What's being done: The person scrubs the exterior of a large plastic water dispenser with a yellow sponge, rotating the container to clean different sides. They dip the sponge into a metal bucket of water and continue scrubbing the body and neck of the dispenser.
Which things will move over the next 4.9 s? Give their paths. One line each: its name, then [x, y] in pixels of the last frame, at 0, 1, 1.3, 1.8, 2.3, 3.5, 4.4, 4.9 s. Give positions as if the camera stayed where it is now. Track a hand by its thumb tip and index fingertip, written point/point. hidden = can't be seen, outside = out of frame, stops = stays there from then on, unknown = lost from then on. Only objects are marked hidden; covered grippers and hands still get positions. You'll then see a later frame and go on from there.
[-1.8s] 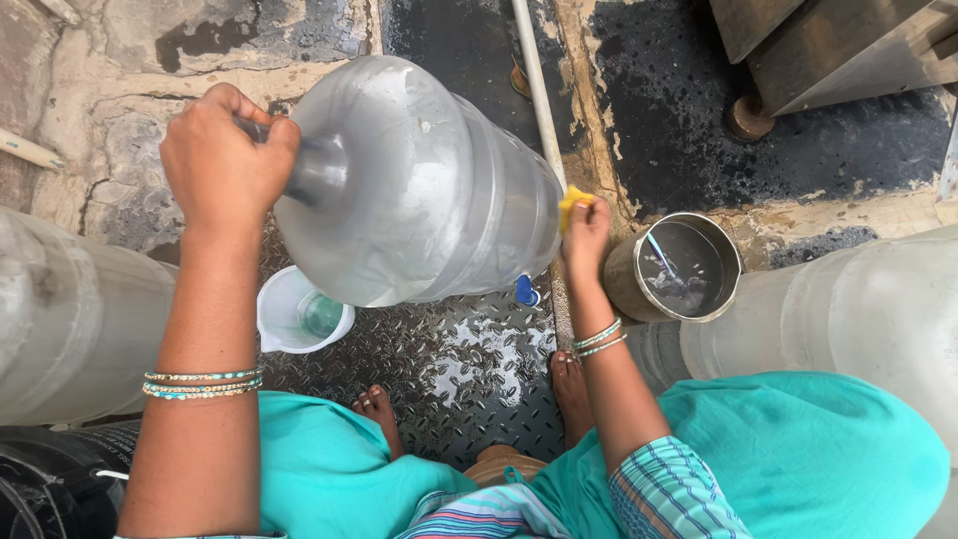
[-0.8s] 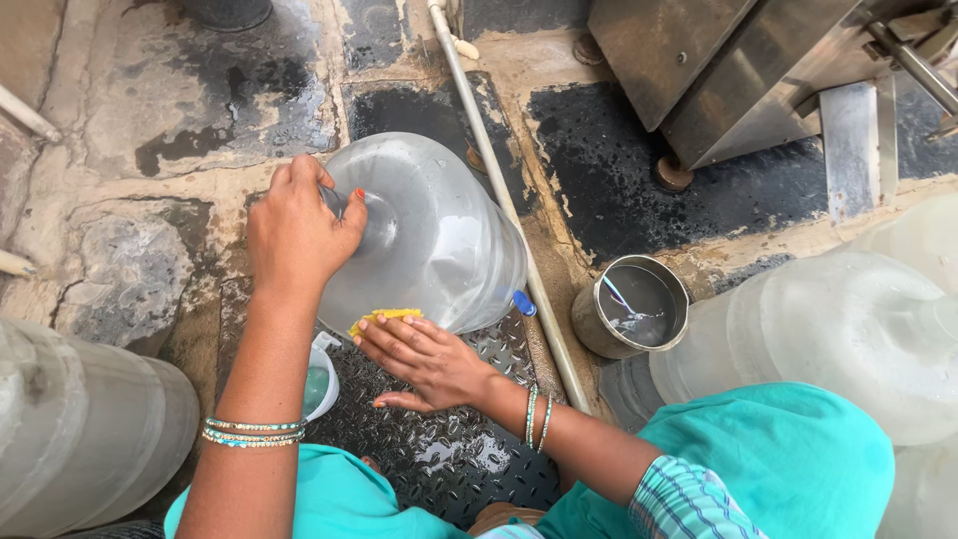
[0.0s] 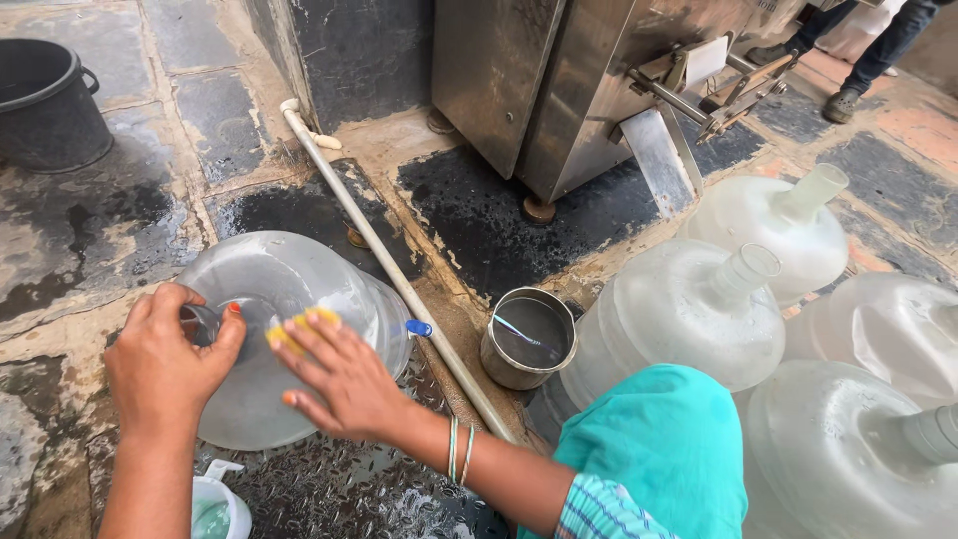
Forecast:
large clear plastic water dispenser with blue tap: [284, 332] [267, 324] [261, 322] [281, 320] [287, 314] [282, 323] [277, 313] [283, 309]
yellow sponge: [302, 326] [330, 326] [356, 296] [321, 315] [374, 304] hidden [380, 330] [405, 320]
left hand: [234, 315]/[195, 305] [197, 310]/[161, 305] [210, 318]/[177, 308] [186, 320]/[159, 326] [179, 330]/[162, 333] [178, 325]/[168, 326] [148, 331]/[144, 333] [140, 339]/[142, 333]
right hand: [292, 393]/[279, 339] [311, 398]/[337, 323] [348, 345]/[366, 296] [359, 362]/[337, 302] [375, 323]/[386, 302] [426, 320]/[435, 332] [378, 357]/[391, 327] [408, 338]/[411, 320]

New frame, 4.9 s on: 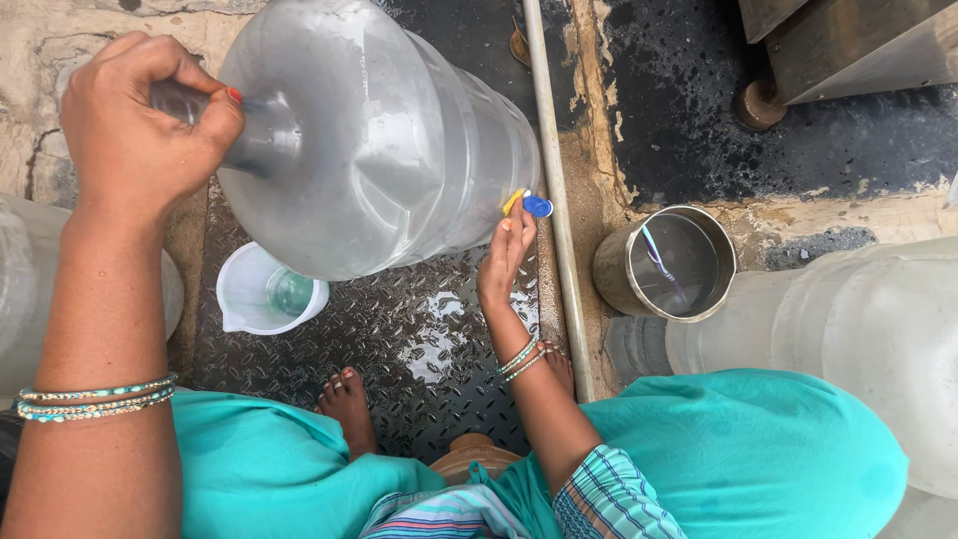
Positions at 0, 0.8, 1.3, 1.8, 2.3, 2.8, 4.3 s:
large clear plastic water dispenser with blue tap: [377, 144] [377, 142] [377, 140] [387, 137] [406, 138] [407, 174] [388, 181]
yellow sponge: [513, 202] [529, 177] [498, 203] [514, 197] [529, 190] [546, 184] [455, 146]
left hand: [200, 119]/[203, 112] [191, 121]/[196, 118] [182, 122]/[182, 120] [200, 126]/[194, 134] [207, 101]/[200, 113] [238, 122]/[213, 116] [221, 123]/[204, 121]
right hand: [509, 226]/[520, 203] [531, 184]/[539, 173] [498, 217]/[501, 203] [541, 177]/[537, 170] [567, 190]/[527, 181] [543, 191]/[551, 180] [465, 220]/[457, 154]

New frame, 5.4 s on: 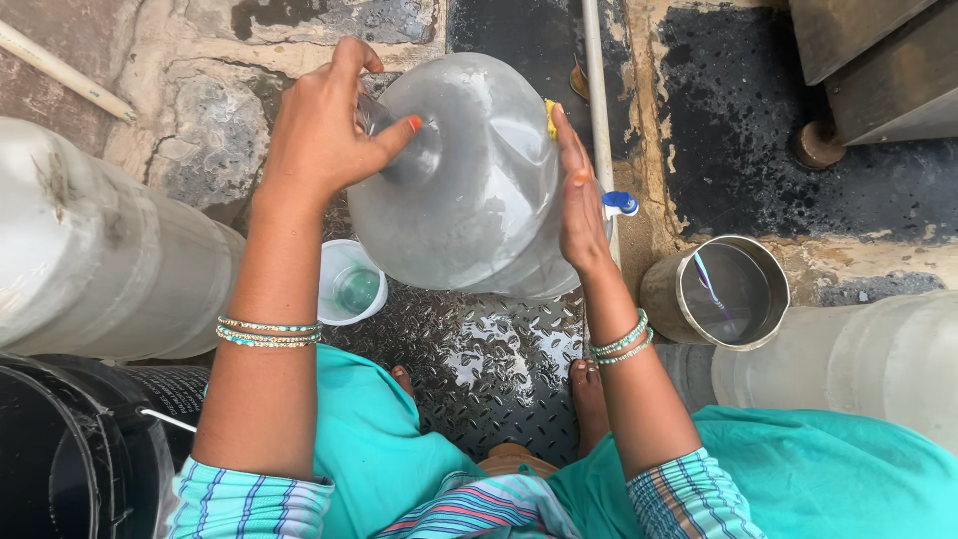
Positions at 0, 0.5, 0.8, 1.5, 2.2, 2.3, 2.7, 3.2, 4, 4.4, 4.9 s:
large clear plastic water dispenser with blue tap: [467, 177] [467, 170] [460, 166] [468, 165] [505, 162] [513, 158] [527, 157] [517, 151] [494, 156] [485, 159] [480, 162]
yellow sponge: [551, 118] [546, 175] [530, 140] [453, 141] [735, 264] [746, 261] [790, 245] [527, 192] [530, 154] [532, 133] [570, 145]
left hand: [409, 122]/[371, 73] [411, 122]/[374, 51] [408, 112]/[384, 96] [409, 93]/[397, 90] [412, 104]/[397, 103] [419, 103]/[402, 104] [418, 98]/[403, 104] [401, 95]/[386, 102] [368, 84]/[352, 86] [337, 86]/[326, 80] [343, 88]/[328, 86]
right hand: [577, 183]/[560, 113] [508, 247]/[536, 178] [520, 200]/[519, 139] [441, 208]/[455, 149] [724, 265]/[746, 258] [726, 272]/[738, 259] [797, 240]/[793, 236] [527, 243]/[535, 195] [666, 229]/[607, 212] [580, 219]/[559, 142] [569, 198]/[578, 142]

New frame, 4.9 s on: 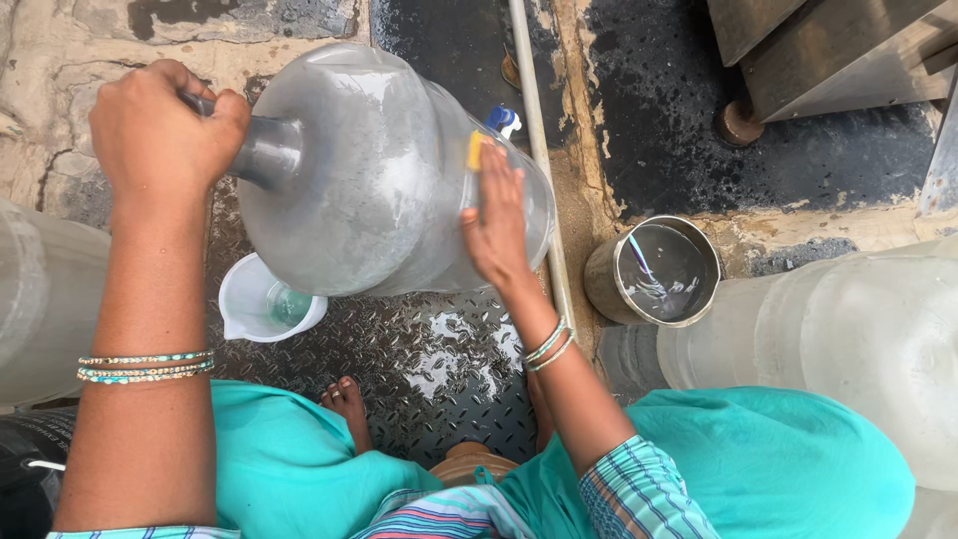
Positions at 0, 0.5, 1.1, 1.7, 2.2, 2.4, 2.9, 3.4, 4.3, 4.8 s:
large clear plastic water dispenser with blue tap: [389, 174] [387, 177] [388, 178] [393, 181] [401, 177] [404, 176] [395, 172] [416, 178] [401, 174] [407, 192]
yellow sponge: [477, 151] [413, 256] [370, 215] [534, 186] [561, 223] [531, 226] [416, 237] [528, 191] [421, 167] [565, 199]
left hand: [223, 106]/[206, 104] [261, 119]/[208, 103] [267, 122]/[218, 110] [258, 133]/[217, 124] [259, 128]/[216, 118] [258, 130]/[216, 119] [250, 122]/[210, 114] [268, 120]/[229, 115] [266, 110]/[237, 109] [260, 131]/[231, 122]
right hand: [479, 206]/[490, 147] [362, 320]/[398, 244] [332, 300]/[343, 218] [537, 206]/[537, 180] [559, 233]/[553, 217] [584, 237]/[553, 230] [409, 295]/[440, 233] [506, 243]/[529, 192] [424, 280]/[417, 185] [564, 199]/[567, 198]

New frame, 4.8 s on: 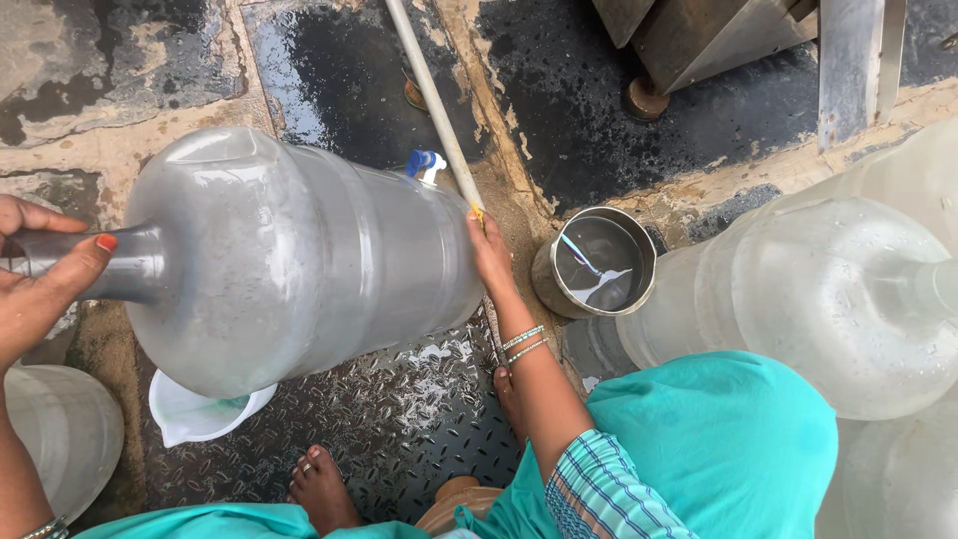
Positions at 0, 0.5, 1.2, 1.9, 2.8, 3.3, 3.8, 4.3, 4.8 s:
large clear plastic water dispenser with blue tap: [299, 258] [288, 261] [257, 275] [219, 280] [219, 281] [195, 288] [219, 291] [236, 308] [225, 308]
yellow sponge: [477, 214] [417, 231] [236, 280] [234, 301] [127, 267] [381, 224] [296, 316] [249, 172] [199, 200]
left hand: [104, 244]/[68, 243] [105, 241]/[65, 238] [122, 279]/[74, 249] [174, 267]/[127, 247] [250, 274]/[207, 225] [174, 275]/[140, 234] [127, 263]/[83, 252] [157, 295]/[133, 266] [166, 282]/[132, 254]
right hand: [473, 216]/[482, 211] [477, 235]/[478, 248] [230, 364]/[220, 287] [237, 388]/[227, 329] [151, 373]/[130, 299] [392, 277]/[390, 218] [283, 400]/[277, 328] [256, 216]/[257, 167] [231, 284]/[196, 214]

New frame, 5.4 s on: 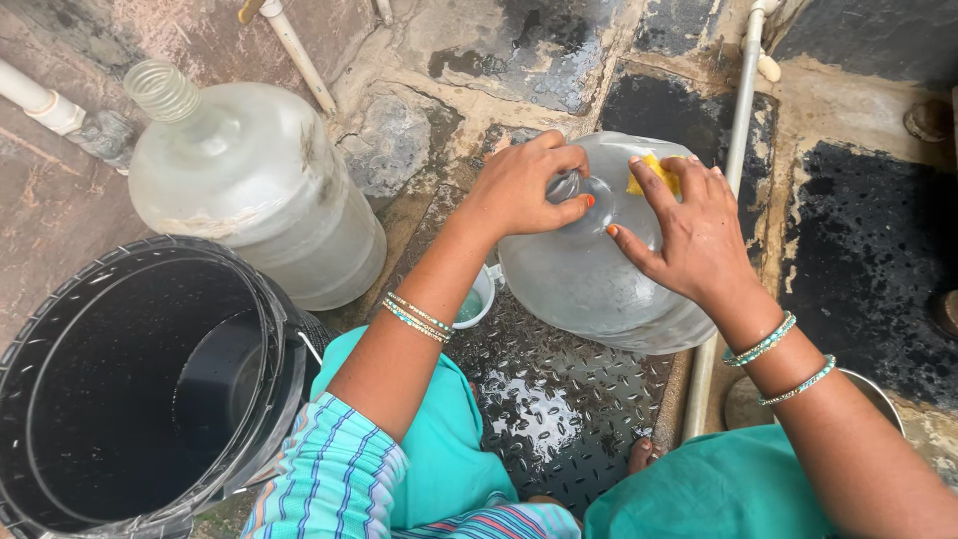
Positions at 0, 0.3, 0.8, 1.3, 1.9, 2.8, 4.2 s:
large clear plastic water dispenser with blue tap: [611, 240] [614, 239] [617, 239] [617, 240] [616, 242] [616, 239] [630, 242]
yellow sponge: [650, 175] [682, 157] [698, 154] stops
left hand: [587, 206]/[580, 176] [594, 207]/[586, 179] [599, 206]/[588, 179] [601, 207]/[588, 179] [599, 208]/[588, 183] [615, 201]/[584, 112] [600, 194]/[599, 185]
right hand: [616, 232]/[641, 163] [635, 221]/[693, 147] [653, 207]/[706, 145] stops

